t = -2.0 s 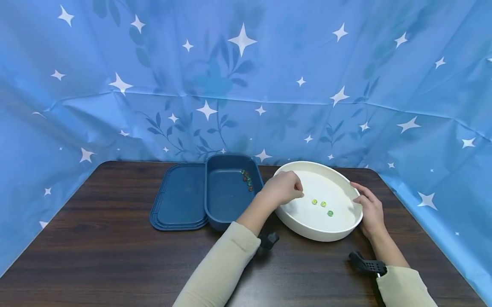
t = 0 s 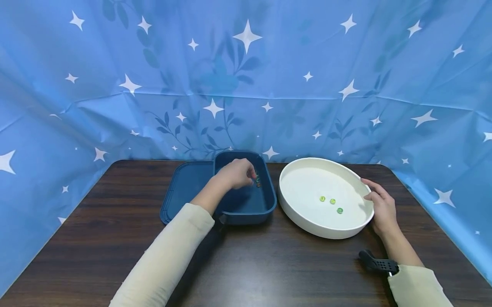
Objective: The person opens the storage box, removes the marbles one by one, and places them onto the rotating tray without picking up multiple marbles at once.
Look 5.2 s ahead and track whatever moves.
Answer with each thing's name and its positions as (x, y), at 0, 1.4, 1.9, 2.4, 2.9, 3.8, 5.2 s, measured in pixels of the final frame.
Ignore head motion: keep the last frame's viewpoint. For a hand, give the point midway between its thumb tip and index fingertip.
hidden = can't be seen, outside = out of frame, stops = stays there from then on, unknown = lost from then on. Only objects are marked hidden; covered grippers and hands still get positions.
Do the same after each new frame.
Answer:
dark multicolored glass marble: hidden hidden hidden hidden (267, 181) (316, 172) (336, 191)
left hand: (258, 181) (263, 184) (264, 186) (265, 189) (264, 182) (306, 173) (327, 194)

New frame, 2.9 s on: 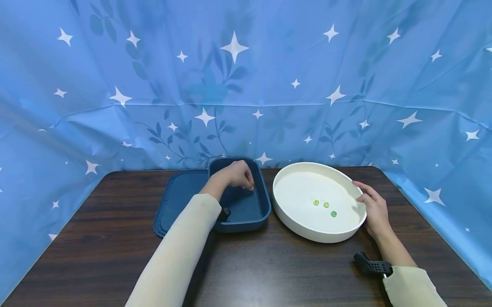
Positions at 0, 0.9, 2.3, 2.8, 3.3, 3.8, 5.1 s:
dark multicolored glass marble: (252, 188) (290, 180) (319, 195) (326, 211) stops
left hand: (257, 188) (297, 178) (320, 197) (305, 181) (269, 171) (266, 166) (260, 192)

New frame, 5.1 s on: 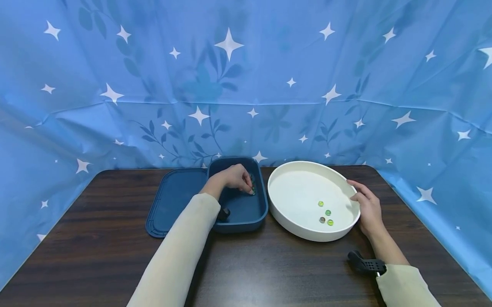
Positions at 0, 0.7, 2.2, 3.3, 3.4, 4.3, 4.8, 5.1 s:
gray-blue glass marble: hidden (253, 190) (255, 173) (306, 188) (309, 190) (309, 207) stops
left hand: (255, 192) (256, 192) (260, 174) (310, 189) (313, 191) (314, 208) (314, 195) (291, 178)

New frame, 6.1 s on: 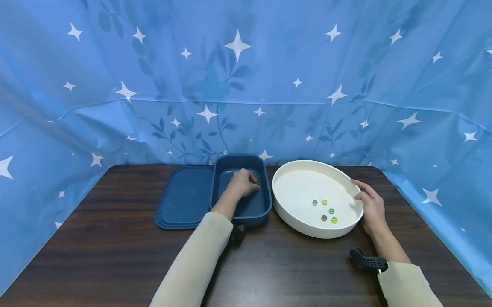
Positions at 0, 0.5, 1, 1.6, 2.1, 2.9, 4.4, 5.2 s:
pale green glass marble: hidden (258, 188) (261, 180) (279, 173) (304, 182) (309, 201) stops
left hand: (262, 186) (263, 190) (266, 181) (283, 175) (309, 185) (311, 201) (260, 177) (262, 186)

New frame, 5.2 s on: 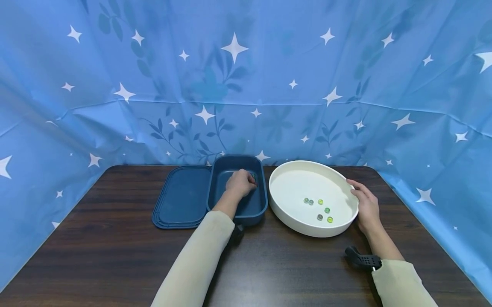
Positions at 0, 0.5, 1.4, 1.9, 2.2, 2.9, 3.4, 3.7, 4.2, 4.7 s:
red glass marble: (254, 182) (257, 183) (288, 173) (308, 182) (307, 187) (304, 192) (321, 197) stops
left hand: (259, 186) (260, 184) (294, 173) (310, 185) (308, 191) (307, 194) (295, 168) (269, 163) (259, 176) (259, 184)

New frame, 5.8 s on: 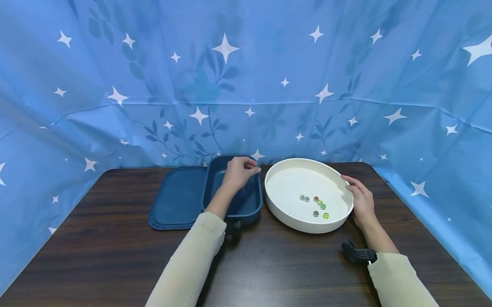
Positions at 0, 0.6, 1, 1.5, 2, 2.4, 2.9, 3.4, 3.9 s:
teal-green glass marble: (259, 169) (285, 174) (294, 182) (296, 193) stops
left hand: (263, 168) (290, 176) (298, 184) (299, 195) (301, 182) (273, 163) (254, 168) (251, 177) (255, 183)

